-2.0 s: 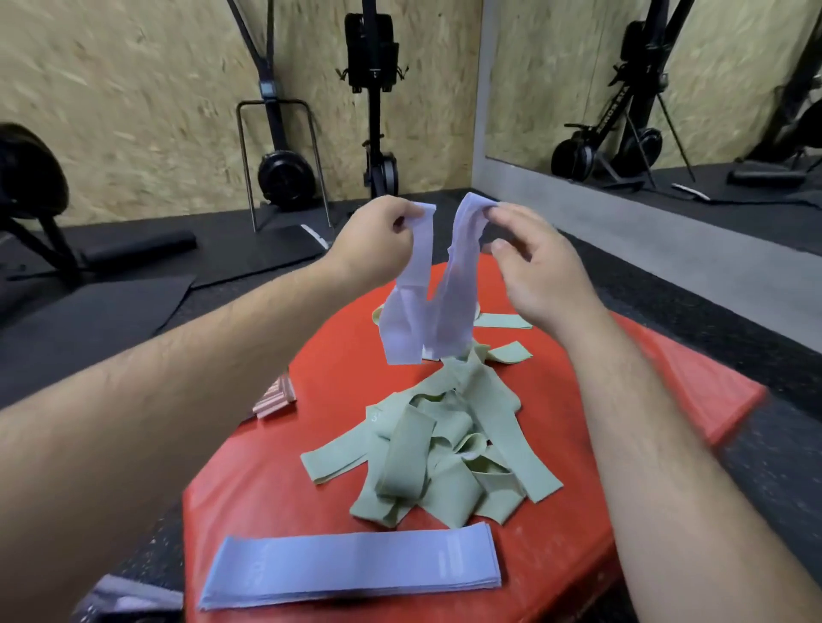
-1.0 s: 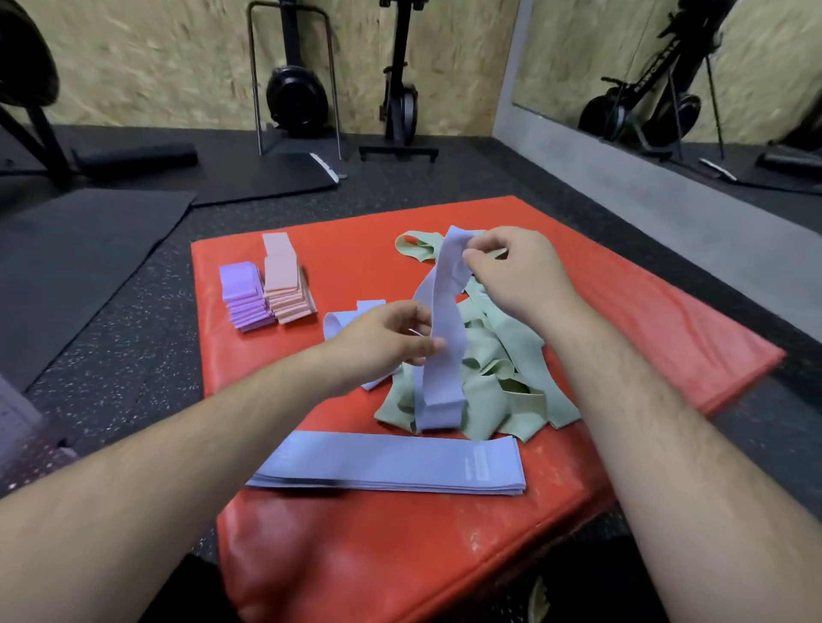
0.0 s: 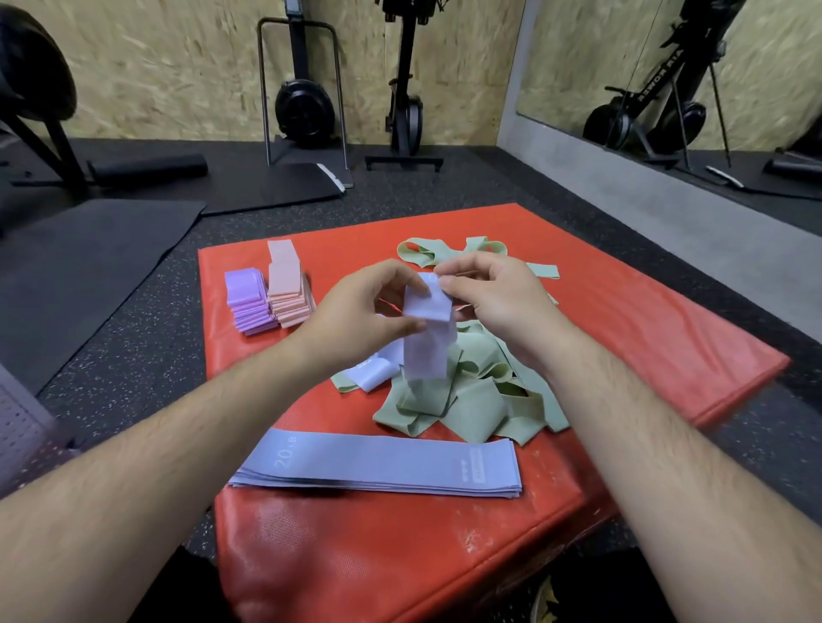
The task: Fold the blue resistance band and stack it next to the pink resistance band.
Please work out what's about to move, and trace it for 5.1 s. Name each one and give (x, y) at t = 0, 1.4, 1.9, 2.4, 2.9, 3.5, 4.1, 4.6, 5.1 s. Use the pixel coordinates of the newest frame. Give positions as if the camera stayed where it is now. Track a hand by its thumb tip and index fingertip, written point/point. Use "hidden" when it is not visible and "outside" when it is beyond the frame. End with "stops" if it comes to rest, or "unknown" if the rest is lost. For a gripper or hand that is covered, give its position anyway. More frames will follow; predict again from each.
blue resistance band: (428, 328) (354, 326) (334, 325) (365, 330) (388, 425) (379, 460) (393, 461) (378, 460) (378, 460)
blue resistance band: (376, 369) (376, 369) (376, 369) (376, 369) (376, 369) (376, 369) (376, 369) (376, 369) (362, 348)
stack of blue resistance bands: (378, 465) (378, 465) (378, 465) (378, 465) (378, 465) (378, 465) (394, 473) (378, 468) (378, 468)
left hand: (424, 327)/(421, 293) (304, 289)/(321, 276) (239, 284)/(251, 269) (236, 295)/(248, 284) (254, 401)/(258, 398) (251, 436)/(272, 437) (318, 494)/(340, 443) (362, 396)/(363, 366) (345, 342)/(360, 332)
right hand: (447, 284)/(437, 277) (357, 327)/(363, 324) (413, 355)/(419, 347) (475, 350)/(473, 335) (512, 427)/(501, 414) (492, 470)/(483, 457) (464, 502)/(449, 447) (384, 382)/(378, 372) (383, 355)/(377, 357)

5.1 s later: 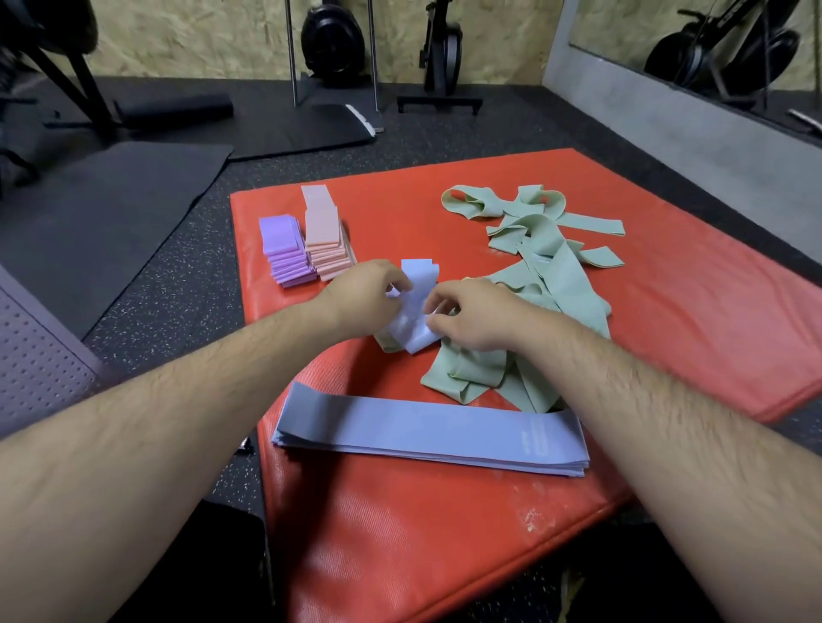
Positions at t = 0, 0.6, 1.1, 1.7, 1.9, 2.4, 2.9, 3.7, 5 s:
blue resistance band: (414, 306) (419, 292) (422, 295) (414, 283) (411, 276) (385, 268) (411, 256) (440, 430) (440, 449)
left hand: (390, 298)/(406, 287) (412, 246)/(420, 204) (425, 243)/(416, 228) (420, 225)/(419, 228) (417, 224)/(417, 227) (306, 176)/(314, 182) (273, 202)/(278, 212) (296, 380)/(303, 371) (381, 458)/(397, 395)
right hand: (433, 314)/(426, 316) (431, 252)/(437, 262) (433, 255)/(467, 228) (426, 245)/(424, 249) (419, 244)/(417, 243) (428, 304)/(426, 296) (499, 272)/(509, 265) (578, 413)/(573, 408) (488, 472)/(493, 422)

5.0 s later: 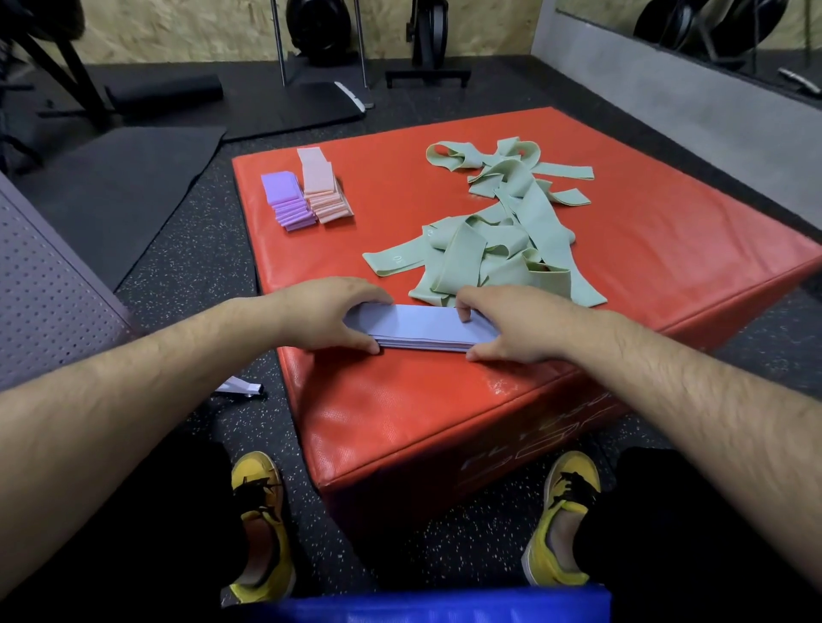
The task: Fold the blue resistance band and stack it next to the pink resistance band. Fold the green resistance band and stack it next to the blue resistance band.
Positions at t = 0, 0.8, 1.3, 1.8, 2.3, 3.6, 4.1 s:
blue resistance band: (421, 322) (444, 321) (449, 322) (451, 329) hidden hidden hidden
stack of blue resistance bands: (421, 333) (438, 332) (442, 332) (446, 339) (432, 327) (393, 325) (385, 332)
left hand: (377, 349)/(389, 304) (429, 353)/(445, 330) (419, 350)/(442, 330) (433, 360)/(452, 335) (387, 349)/(382, 308) (365, 306)/(372, 295) (344, 325)/(369, 302)
right hand: (463, 353)/(467, 316) (512, 323)/(536, 327) (517, 321)/(530, 315) (520, 287)/(525, 289) (446, 279)/(455, 278) (414, 299)/(431, 290) (394, 330)/(426, 330)

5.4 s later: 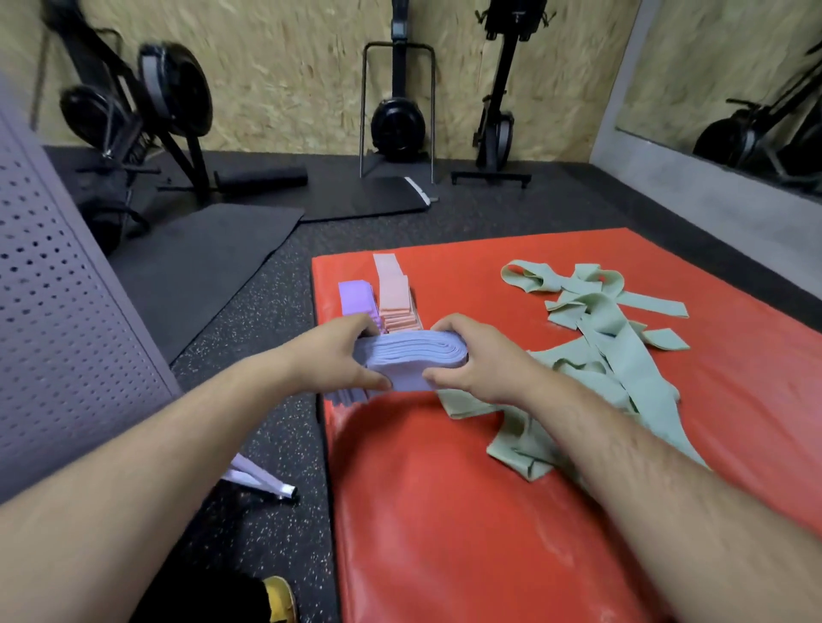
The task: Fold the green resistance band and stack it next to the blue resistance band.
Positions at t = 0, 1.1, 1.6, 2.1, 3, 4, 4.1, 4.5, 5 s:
stack of blue resistance bands: (405, 360) (397, 344) (401, 346) (408, 348) (386, 363) stops
green resistance band: hidden hidden hidden hidden hidden (637, 355) (632, 387) (596, 379) (572, 391)
left hand: (392, 387)/(378, 345) (395, 370)/(380, 323) (404, 374)/(393, 326) (416, 382)/(409, 332) (568, 448)/(566, 387) (631, 316)/(619, 292) (633, 301)/(614, 278) (569, 289)/(584, 300) (528, 304)/(524, 315)
right hand: (429, 376)/(432, 342) (406, 370)/(410, 319) (406, 372)/(406, 320) (416, 378)/(411, 322) (621, 446)/(608, 411) (715, 247)/(709, 248) (674, 264)/(668, 263) (629, 284)/(611, 273) (534, 362)/(548, 361)

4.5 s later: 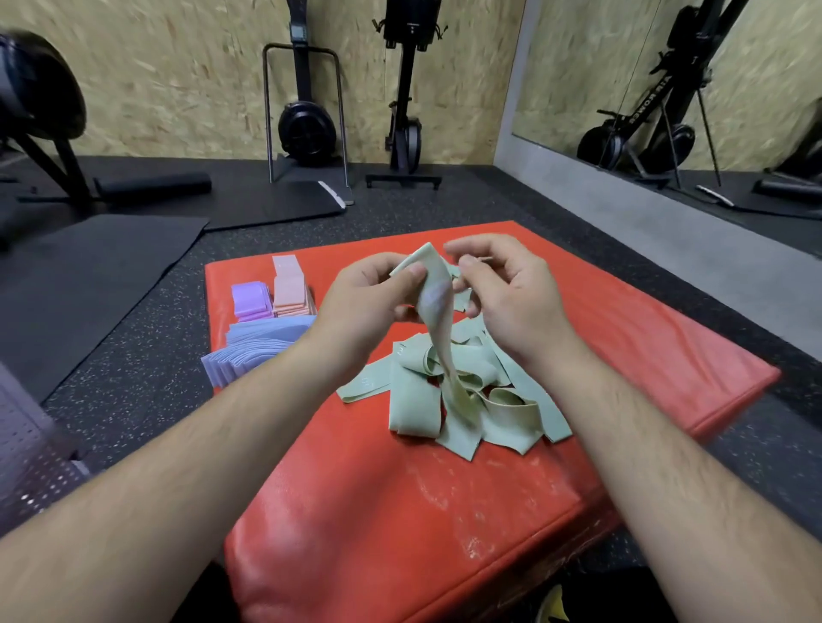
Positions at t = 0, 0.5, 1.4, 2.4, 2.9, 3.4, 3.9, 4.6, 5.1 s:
green resistance band: (443, 344) (423, 356) (396, 445) (390, 475) stops
green resistance band: hidden hidden hidden hidden hidden (491, 427) (490, 350) (426, 339) (402, 313)
left hand: (417, 269)/(430, 278) (382, 285)/(379, 295) (292, 409)/(283, 418) (286, 465)/(283, 461) (363, 426)/(367, 422) (431, 431)/(431, 401) (469, 337)/(465, 307) (416, 282)/(407, 279) (360, 252)/(356, 266)
right hand: (461, 261)/(446, 252) (391, 335)/(405, 334) (491, 453)/(496, 445) (490, 486)/(495, 477) (491, 433)/(492, 422) (504, 434)/(498, 408) (504, 319)/(490, 297) (426, 309)/(415, 306) (415, 332)/(421, 329)

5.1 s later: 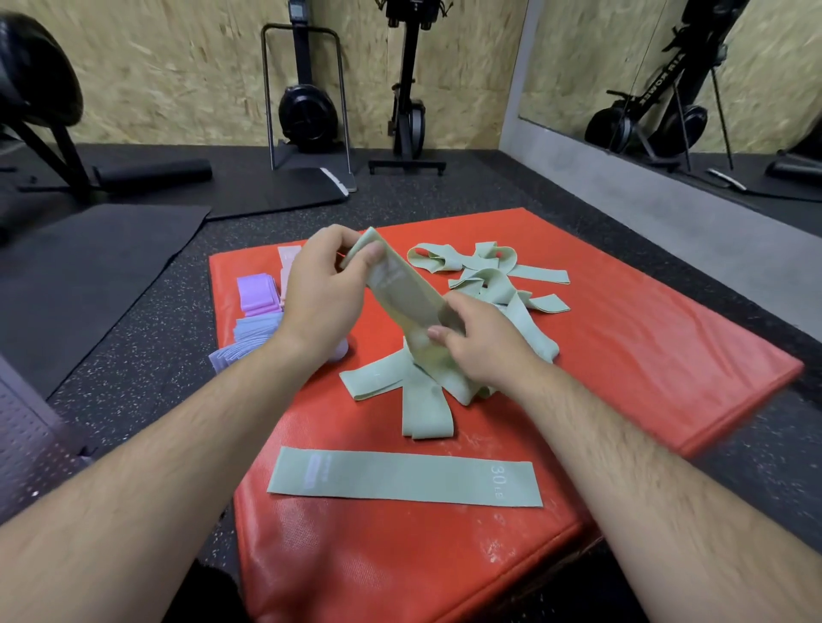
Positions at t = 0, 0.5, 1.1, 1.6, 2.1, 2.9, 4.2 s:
green resistance band: (417, 308) (417, 300) (421, 319) (423, 347) (423, 447) (407, 482) (441, 474)
left hand: (374, 244)/(370, 259) (345, 230)/(348, 245) (319, 269)/(322, 282) (312, 292)/(314, 303) (299, 419)/(287, 429) (298, 455)/(293, 450) (409, 504)/(398, 439)
right hand: (430, 327)/(436, 324) (489, 349)/(471, 343) (518, 336)/(505, 332) (504, 362)/(500, 357) (542, 443)/(536, 423) (523, 481)/(520, 466) (479, 517)/(476, 451)

